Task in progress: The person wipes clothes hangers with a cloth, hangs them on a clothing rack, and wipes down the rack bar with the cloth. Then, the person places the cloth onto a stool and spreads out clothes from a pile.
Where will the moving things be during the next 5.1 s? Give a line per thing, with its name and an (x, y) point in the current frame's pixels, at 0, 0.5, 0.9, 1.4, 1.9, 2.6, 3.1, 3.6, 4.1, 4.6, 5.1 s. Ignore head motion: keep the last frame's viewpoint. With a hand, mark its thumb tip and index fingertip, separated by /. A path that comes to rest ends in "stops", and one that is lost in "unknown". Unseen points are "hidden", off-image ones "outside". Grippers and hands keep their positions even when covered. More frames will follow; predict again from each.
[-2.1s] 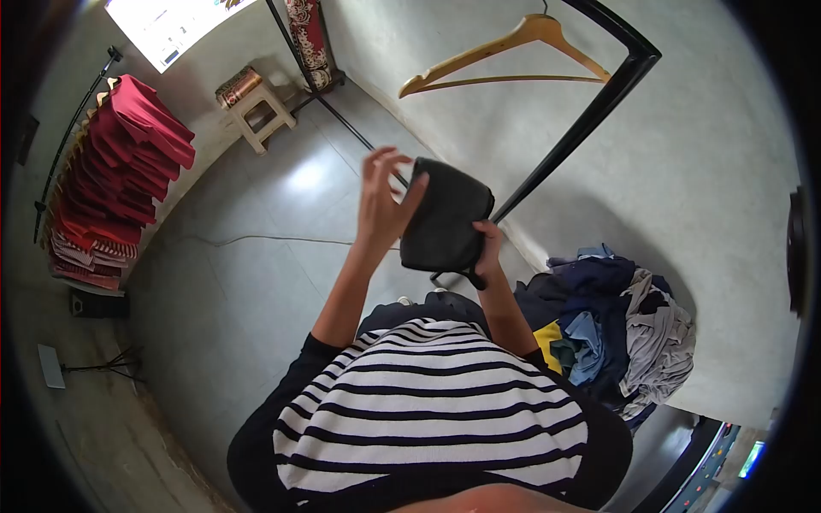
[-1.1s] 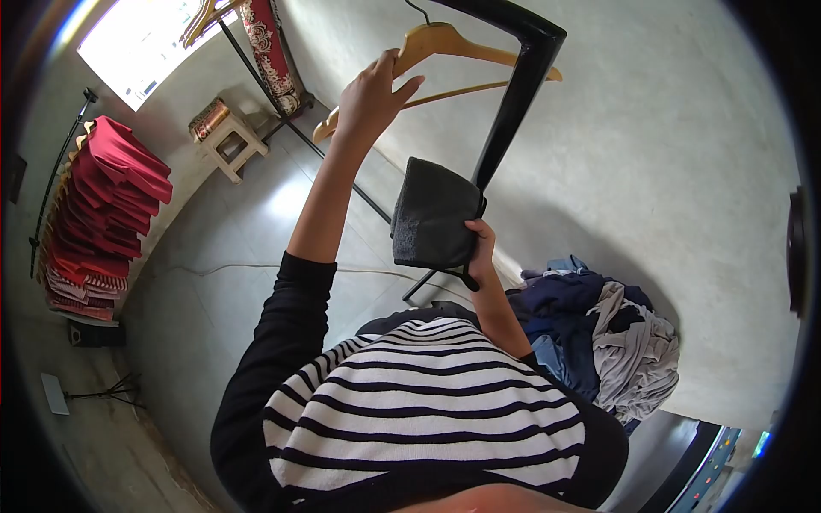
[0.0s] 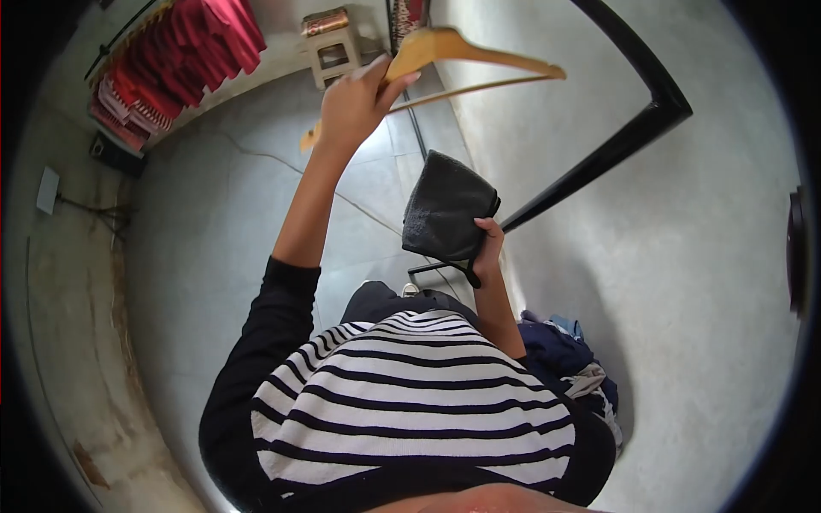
dark gray cloth: (449, 210) (425, 207) (287, 236) (322, 255) (249, 254) (284, 229) (269, 200) (314, 200) (328, 163) (318, 167) (274, 245)
wooden clothes hanger: (431, 46) (304, 221) (273, 243) (240, 255) (246, 267) (256, 228) (269, 228) (237, 224) (237, 210) (238, 192) (228, 169)
left hand: (415, 77)/(381, 83) (293, 242)/(283, 245) (275, 263)/(266, 265) (236, 276)/(227, 282) (248, 273)/(243, 273) (257, 246)/(249, 251) (274, 238)/(267, 244) (236, 248)/(233, 255) (246, 233)/(253, 243) (249, 215)/(259, 228) (238, 192)/(247, 204)
right hand: (477, 220)/(457, 202) (420, 228)/(427, 207) (289, 262)/(279, 213) (316, 259)/(310, 237) (238, 256)/(246, 239) (271, 229)/(279, 214) (261, 185)/(270, 183) (317, 203)/(307, 180) (341, 140)/(333, 139) (320, 145)/(318, 151) (274, 230)/(271, 232)

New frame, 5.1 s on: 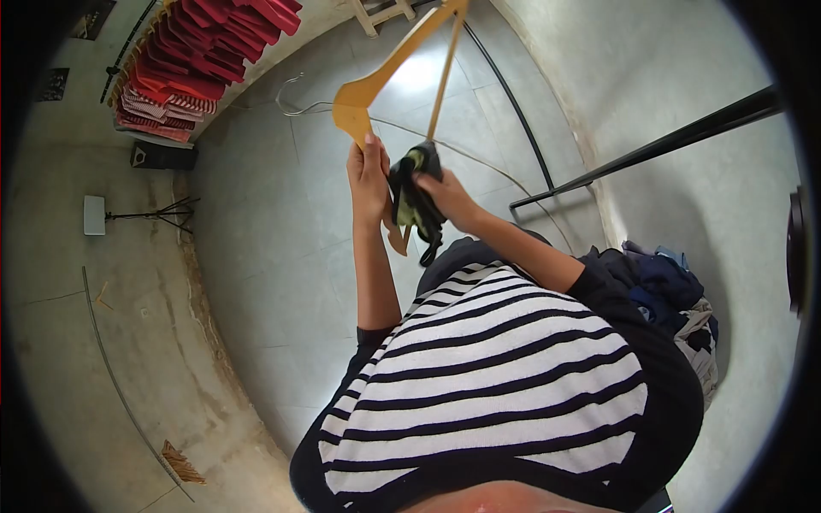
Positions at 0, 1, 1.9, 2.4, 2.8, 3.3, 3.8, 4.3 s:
dark gray cloth: (416, 192) (425, 180) (440, 200) (410, 142) (475, 151) (418, 150) (426, 132) (428, 131)
wooden clothes hanger: (353, 106) (355, 114) (374, 134) (404, 154) (380, 173) (405, 168) (423, 172) (407, 167)
left hand: (367, 133)/(381, 147) (367, 138)/(383, 153) (384, 140)/(395, 132) (403, 180)/(410, 163) (372, 191)/(376, 187) (403, 190)/(401, 193) (409, 205)/(400, 217) (396, 193)/(388, 206)
right hand: (414, 174)/(407, 178) (423, 161)/(414, 163) (453, 219)/(427, 209) (416, 160)/(396, 106) (476, 163)/(472, 144) (408, 152)/(416, 135) (419, 125)/(404, 105) (414, 127)/(420, 110)

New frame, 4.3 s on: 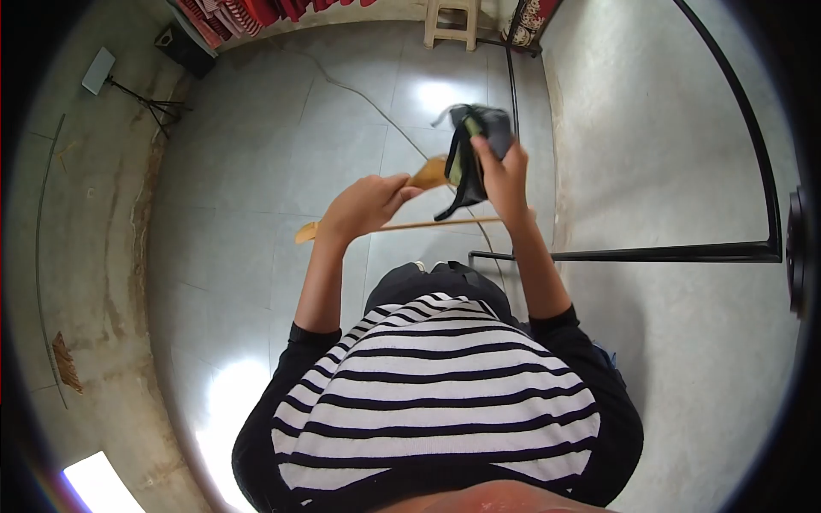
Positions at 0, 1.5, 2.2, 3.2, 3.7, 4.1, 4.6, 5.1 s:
dark gray cloth: (473, 151) (513, 140) (469, 184) (421, 236) (455, 204) (503, 175) (491, 200) (416, 247)
wooden clothes hanger: (439, 172) (403, 127) (405, 123) (418, 111) (411, 133) (413, 123) (399, 159) (449, 185)
left hand: (419, 189)/(401, 197) (394, 156)/(393, 179) (398, 149)/(403, 178) (413, 136)/(421, 165) (404, 160)/(412, 186) (401, 149)/(407, 176) (393, 184)/(401, 210) (436, 197)/(454, 184)
right hand: (466, 142)/(475, 131) (538, 125)/(528, 117) (480, 154)/(468, 154) (417, 224)/(414, 218) (463, 184)/(457, 183) (519, 155)/(509, 148) (503, 182)/(496, 175) (425, 249)/(413, 226)

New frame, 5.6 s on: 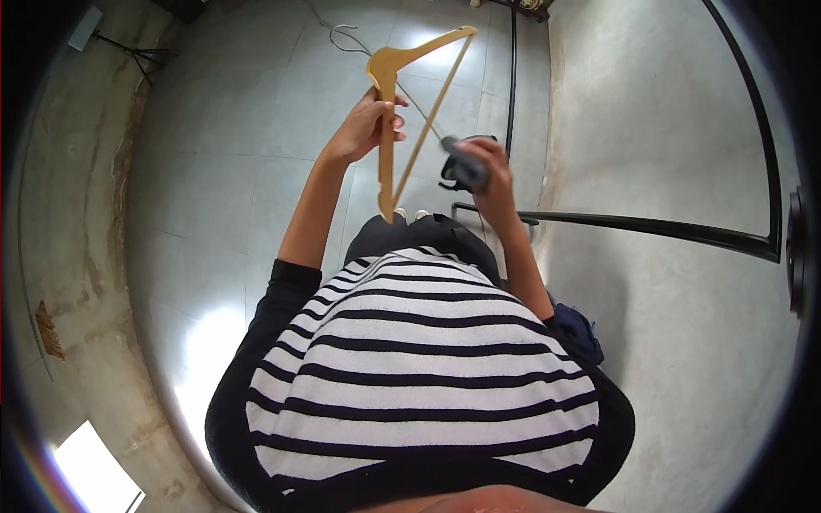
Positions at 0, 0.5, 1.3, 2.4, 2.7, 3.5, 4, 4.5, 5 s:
dark gray cloth: (468, 164) (432, 123) (429, 158) (424, 133) (449, 93) (412, 139) (434, 135) (382, 44) (389, 10)
wooden clothes hanger: (385, 68) (398, 122) (370, 143) (322, 55) (364, 89) (354, 105) (341, 95) (358, 34) (369, 32)
left hand: (392, 103)/(404, 97) (386, 138)/(380, 146) (341, 156)/(340, 165) (334, 66)/(313, 58) (362, 93)/(359, 91) (347, 103)/(345, 108) (335, 92)/(331, 102) (357, 25)/(357, 31) (371, 25)/(373, 29)
right hand: (473, 169)/(461, 145) (421, 142)/(420, 101) (426, 171)/(431, 146) (433, 113)/(429, 109) (441, 109)/(447, 68) (400, 138)/(411, 115) (426, 132)/(427, 121) (371, 23)/(380, 16) outside

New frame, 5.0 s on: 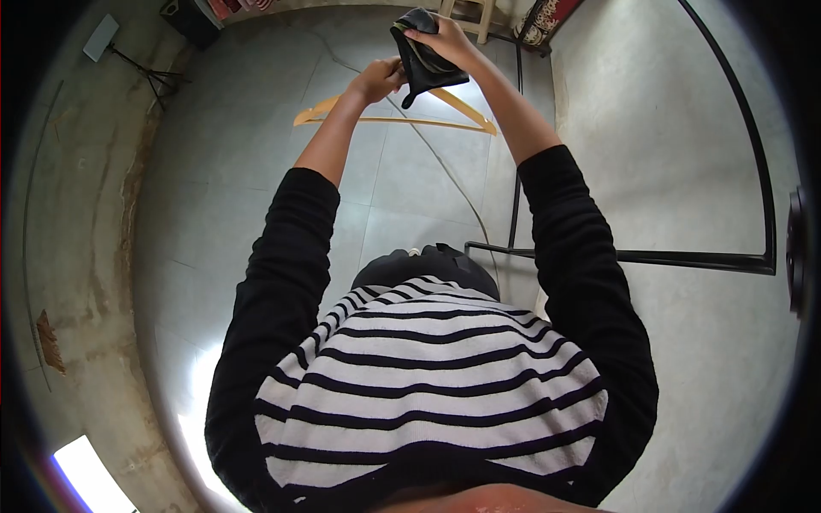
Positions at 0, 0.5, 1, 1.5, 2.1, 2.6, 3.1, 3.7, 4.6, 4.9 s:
dark gray cloth: (423, 56) (422, 64) (464, 105) (486, 49) (499, 28) outside outside outside outside outside
wooden clothes hanger: (403, 77) (400, 82) (422, 64) (469, 27) (484, 5) outside outside outside outside outside
left hand: (405, 70)/(406, 75) (404, 73)/(407, 82) (413, 60)/(406, 63) (434, 43)/(424, 48) (449, 11)/(439, 14) outside outside outside outside outside
right hand: (402, 34)/(411, 25) (405, 44)/(414, 35) (452, 101)/(451, 85) (475, 42)/(488, 29) (489, 16)/(501, 11) outside outside outside outside outside

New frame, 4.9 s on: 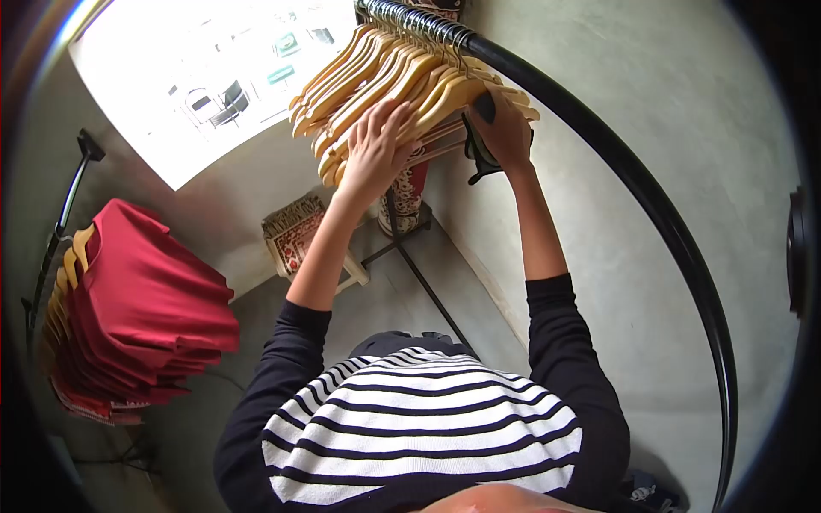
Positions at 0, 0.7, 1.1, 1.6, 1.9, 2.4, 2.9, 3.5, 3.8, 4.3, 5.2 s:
dark gray cloth: (485, 132) (502, 187) (517, 237) (542, 321) (532, 378) (510, 423) (507, 414) (512, 375) (501, 382) (505, 384) (530, 377)
left hand: (417, 142)/(405, 105) (490, 182)/(488, 166) (524, 214)/(531, 216) (537, 297)/(558, 296) (526, 336)/(535, 337) (510, 370)/(518, 372) (519, 375)/(517, 386) (530, 344)/(534, 365) (534, 352)/(524, 368) (539, 348)/(528, 350) (531, 320)/(537, 293)
right hand: (469, 108)/(485, 89) (517, 189)/(530, 161) (532, 252)/(545, 225) (557, 350)/(545, 345) (553, 413)/(557, 411) (529, 447)/(538, 419) (511, 433)/(524, 402) (521, 395)/(515, 384) (509, 387)/(513, 376) (523, 382)/(523, 369) (570, 422)/(574, 410)

